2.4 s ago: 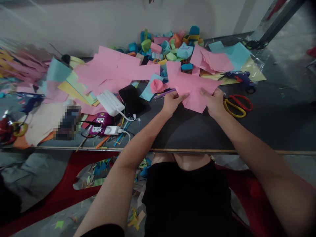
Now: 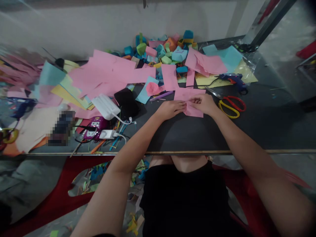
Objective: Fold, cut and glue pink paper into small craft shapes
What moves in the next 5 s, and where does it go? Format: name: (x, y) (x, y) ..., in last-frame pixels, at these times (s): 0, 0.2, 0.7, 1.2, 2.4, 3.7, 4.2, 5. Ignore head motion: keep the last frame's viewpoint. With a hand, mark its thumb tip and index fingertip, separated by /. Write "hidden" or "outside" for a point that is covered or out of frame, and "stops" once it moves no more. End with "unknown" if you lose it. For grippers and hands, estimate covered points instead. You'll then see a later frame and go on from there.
left hand: (183, 110)/(187, 108) (184, 110)/(188, 108) (185, 111)/(189, 107) (185, 110)/(190, 106) (186, 110)/(191, 107) (188, 111)/(191, 104) (188, 112)/(192, 105) (193, 120)/(193, 106)
right hand: (188, 104)/(187, 101) (188, 104)/(187, 101) (187, 104)/(187, 101) (189, 103)/(188, 103) (192, 103)/(189, 101) (193, 108)/(189, 99) (192, 101)/(191, 99) (193, 100)/(193, 99)

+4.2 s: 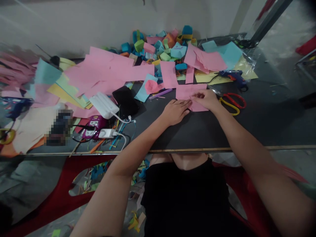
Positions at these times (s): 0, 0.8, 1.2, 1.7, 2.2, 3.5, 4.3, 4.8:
left hand: (188, 110)/(192, 102) (193, 117)/(193, 104) (193, 118)/(192, 104) (193, 115)/(183, 101) (189, 114)/(185, 102) (177, 102)/(174, 102) (176, 94)/(170, 95) (178, 95)/(173, 92)
right hand: (192, 99)/(191, 97) (193, 98)/(193, 96) (192, 98)/(193, 97) (190, 99)/(193, 97) (190, 100)/(193, 97) (190, 100)/(192, 97) (188, 88)/(200, 76) (185, 98)/(192, 86)

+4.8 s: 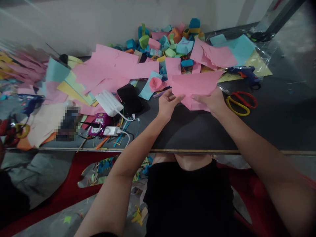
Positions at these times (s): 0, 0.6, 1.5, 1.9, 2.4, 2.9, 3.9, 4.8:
pink paper sheet: (195, 89) (195, 96) (194, 95) stops
left hand: (183, 93)/(178, 90) (186, 98)/(181, 99) (181, 105)/(182, 103) (179, 104)/(182, 104) stops
right hand: (191, 96)/(198, 84) (199, 88)/(215, 69) (190, 100)/(188, 99) (190, 102)/(186, 102) (186, 102)/(182, 101) (188, 104)/(186, 106) (192, 107)/(190, 109) (194, 108)/(192, 109)

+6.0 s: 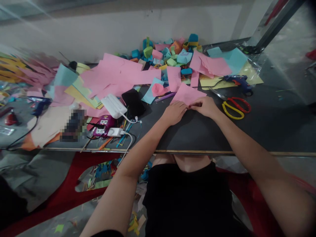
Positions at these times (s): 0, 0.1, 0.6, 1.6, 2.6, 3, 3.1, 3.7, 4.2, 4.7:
pink paper sheet: (188, 95) (188, 95) (189, 95) (189, 95) (183, 96) (188, 101) stops
left hand: (185, 109)/(187, 109) (183, 109)/(187, 110) (180, 108)/(186, 110) (178, 111)/(187, 111) (186, 111)/(189, 107) (177, 106)/(182, 106) (178, 106)/(182, 106) (178, 106)/(182, 106) (184, 112)/(187, 112) (185, 112)/(187, 112)
right hand: (191, 107)/(188, 105) (191, 107)/(189, 105) (191, 107)/(189, 105) (187, 107)/(190, 107) (192, 108)/(190, 102) (190, 120)/(186, 109) (191, 120)/(186, 111) (191, 116)/(190, 117) (192, 105)/(191, 105) (191, 106)/(190, 103)

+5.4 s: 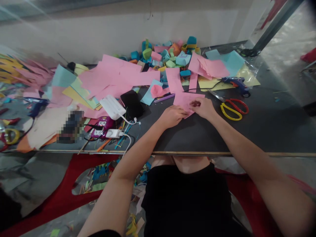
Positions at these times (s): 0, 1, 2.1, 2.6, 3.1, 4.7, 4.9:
pink paper sheet: (187, 103) (187, 103) (189, 106) (189, 102) (189, 100) (192, 99) (192, 99)
left hand: (183, 116)/(189, 118) (180, 117)/(189, 117) (186, 117)/(186, 109) (184, 113)/(185, 113) (184, 111)/(185, 111) (189, 107)/(183, 113) (188, 106)/(183, 113)
right hand: (191, 107)/(189, 105) (189, 107)/(189, 106) (196, 111)/(197, 109) (203, 109)/(200, 108) (200, 92)/(200, 96) (203, 88)/(201, 98) (203, 88)/(203, 99)

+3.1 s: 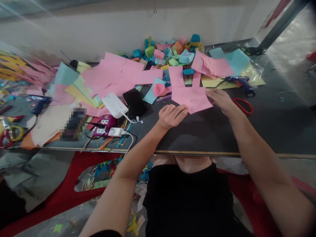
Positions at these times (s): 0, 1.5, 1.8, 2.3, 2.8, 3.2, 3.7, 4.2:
pink paper sheet: (192, 99) (195, 98) (195, 98) (194, 97) (195, 98) (198, 96) (195, 97) (193, 97)
left hand: (186, 111)/(187, 110) (192, 106)/(185, 113) (191, 105)/(186, 112) (190, 104)/(184, 113) (190, 111)/(185, 98) (180, 110)/(182, 104) (185, 104)/(179, 88) (189, 104)/(184, 105)
right hand: (204, 91)/(203, 95) (206, 87)/(205, 97) (207, 87)/(206, 98) (206, 88)/(206, 98) (204, 89)/(206, 99) (208, 85)/(207, 94) (204, 87)/(202, 96) (201, 89)/(203, 97)

